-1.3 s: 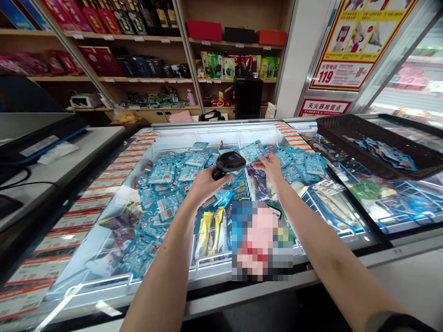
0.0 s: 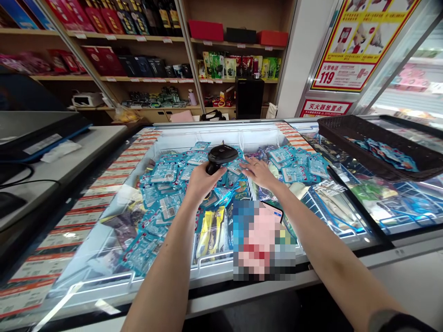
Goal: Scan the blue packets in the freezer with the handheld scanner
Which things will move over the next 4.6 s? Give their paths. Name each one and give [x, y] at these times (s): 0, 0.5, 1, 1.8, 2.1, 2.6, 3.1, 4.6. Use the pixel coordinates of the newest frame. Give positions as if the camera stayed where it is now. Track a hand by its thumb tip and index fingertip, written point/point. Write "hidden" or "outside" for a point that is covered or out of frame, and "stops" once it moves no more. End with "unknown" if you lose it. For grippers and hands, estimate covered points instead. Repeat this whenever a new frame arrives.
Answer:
black handheld barcode scanner: [221, 155] [224, 157] [228, 159] [231, 160] [228, 158] [227, 158] [224, 157] [221, 156]
blue packet: [237, 166] [251, 165] [259, 154] [260, 153] [262, 152] [290, 156] hidden hidden
left hand: [226, 169]/[220, 174] [227, 171]/[220, 175] [231, 174]/[224, 177] [234, 176]/[227, 179] [231, 174]/[225, 177] [230, 173]/[223, 177] [228, 172]/[222, 175] [224, 171]/[218, 176]
right hand: [245, 170]/[241, 165] [249, 169]/[260, 154] [266, 157]/[269, 150] [266, 156]/[270, 150] [270, 155]/[272, 145] [288, 156]/[295, 154] [277, 155]/[278, 147] [257, 161]/[261, 152]

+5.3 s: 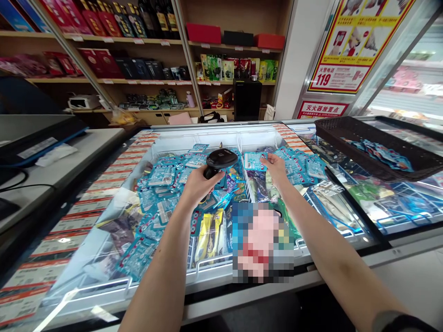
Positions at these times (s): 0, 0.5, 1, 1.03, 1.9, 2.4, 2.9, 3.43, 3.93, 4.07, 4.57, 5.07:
black handheld barcode scanner: [221, 160] [229, 166] [230, 168] [231, 168] [235, 171] [236, 172] [223, 161] [198, 154] [196, 154] [197, 154] [204, 158] [206, 158]
blue packet: [255, 161] [255, 164] [252, 165] [253, 164] [255, 162] [256, 163] [264, 157] [284, 159] stops
blue packet: hidden hidden hidden hidden hidden hidden hidden hidden [226, 157] [226, 157] [231, 161] [246, 159]
left hand: [224, 175]/[218, 178] [231, 180]/[225, 182] [233, 183]/[227, 185] [232, 182]/[227, 185] [235, 185]/[228, 188] [236, 187]/[230, 187] [226, 178]/[220, 180] [204, 168]/[200, 174] [203, 169]/[199, 175] [202, 168]/[200, 174] [209, 171]/[203, 178] [211, 172]/[205, 178]
right hand: [261, 160]/[263, 157] [262, 160]/[264, 152] [258, 163]/[260, 157] [259, 163]/[260, 156] [264, 160]/[266, 154] [263, 160]/[265, 155] [277, 155]/[275, 151] [281, 156]/[286, 150] [244, 167]/[241, 155] [234, 169]/[232, 154] [233, 162]/[236, 162] [244, 160]/[251, 156]

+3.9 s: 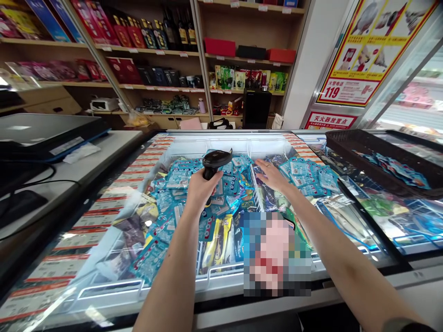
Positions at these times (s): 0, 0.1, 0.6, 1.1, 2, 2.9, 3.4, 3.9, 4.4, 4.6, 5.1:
black handheld barcode scanner: [216, 160] [217, 160] [223, 164] [226, 164] [242, 171] [235, 166] [222, 159] [213, 161] [215, 162] stops
blue packet: [242, 162] [242, 162] [246, 168] [260, 166] [264, 163] [270, 158] [312, 166] hidden hidden hidden hidden
blue packet: hidden hidden hidden hidden hidden hidden hidden [236, 185] [240, 183] [245, 181] [245, 176]
left hand: [222, 174]/[217, 179] [222, 173]/[218, 179] [227, 176]/[221, 182] [230, 178]/[223, 182] [244, 186]/[236, 189] [239, 180]/[231, 185] [227, 172]/[222, 175] [219, 173]/[215, 177] stops
right hand: [258, 174]/[255, 162] [249, 175]/[246, 161] [248, 169]/[250, 169] [258, 167]/[264, 163] [271, 163]/[270, 163] [282, 157]/[282, 152] [309, 161]/[311, 159] [243, 181]/[237, 173] [238, 192]/[241, 174] [246, 189]/[247, 173] [248, 177]/[249, 169]

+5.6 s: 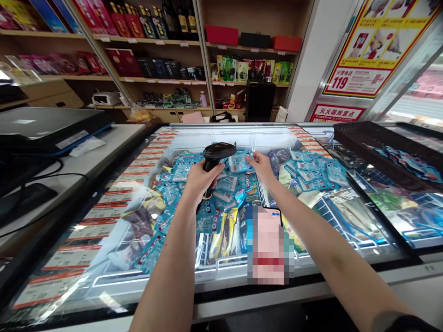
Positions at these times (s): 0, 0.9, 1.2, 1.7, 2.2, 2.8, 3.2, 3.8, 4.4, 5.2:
black handheld barcode scanner: [219, 152] [246, 168] [247, 169] [247, 168] [228, 154] [223, 152] [227, 154] [232, 156] [245, 165] [248, 168]
blue packet: [239, 163] [270, 163] [270, 163] [271, 162] [299, 160] [303, 163] hidden hidden hidden hidden
blue packet: hidden hidden hidden hidden hidden hidden [248, 178] [258, 175] [272, 163] [274, 162]
left hand: [224, 167]/[219, 172] [247, 183]/[238, 187] [247, 183]/[239, 187] [248, 183]/[239, 185] [232, 169]/[225, 174] [227, 167]/[222, 172] [231, 168]/[224, 174] [235, 171]/[227, 175] [248, 180]/[239, 183] [250, 184]/[243, 183]
right hand: [246, 157]/[246, 157] [279, 162]/[280, 158] [280, 162]/[281, 158] [280, 162]/[283, 157] [312, 155]/[310, 152] [298, 160]/[298, 154] [253, 182]/[255, 171] [269, 167]/[269, 162] [282, 162]/[283, 157] [284, 162]/[284, 161]

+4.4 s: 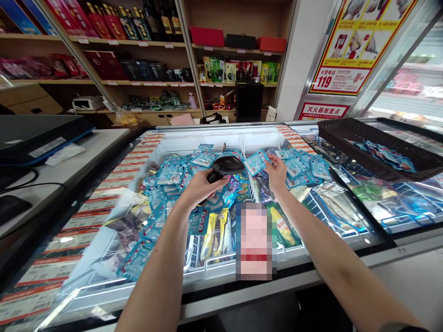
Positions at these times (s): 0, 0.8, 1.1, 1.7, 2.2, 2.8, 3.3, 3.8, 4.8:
black handheld barcode scanner: [227, 166] [231, 169] [231, 169] [226, 164] [208, 155] [204, 153] [199, 152] [199, 154] [226, 166]
blue packet: [257, 162] [259, 162] [259, 161] [260, 161] [280, 154] [286, 158] stops
blue packet: hidden hidden hidden hidden hidden hidden hidden [227, 184] [259, 159]
left hand: [230, 181]/[222, 184] [233, 184]/[227, 183] [233, 184]/[226, 186] [229, 179]/[223, 181] [212, 169]/[209, 173] [209, 168]/[207, 171] [205, 168]/[202, 172] [205, 169]/[202, 173] [227, 181]/[221, 184]
right hand: [267, 161]/[268, 157] [269, 161]/[270, 160] [269, 161]/[270, 159] [269, 161]/[271, 159] [291, 156]/[290, 150] [292, 161]/[289, 156] [233, 174]/[231, 175] [229, 179]/[236, 176] [260, 162]/[266, 163]

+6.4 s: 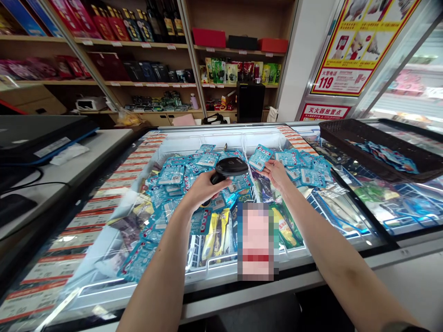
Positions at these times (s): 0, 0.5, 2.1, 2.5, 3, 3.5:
black handheld barcode scanner: [230, 168] [223, 162] [225, 165] [228, 167] stops
blue packet: [262, 158] [293, 151] hidden hidden hidden hidden
right hand: [264, 162]/[269, 162] [292, 152]/[293, 150] [262, 163]/[264, 159] stops

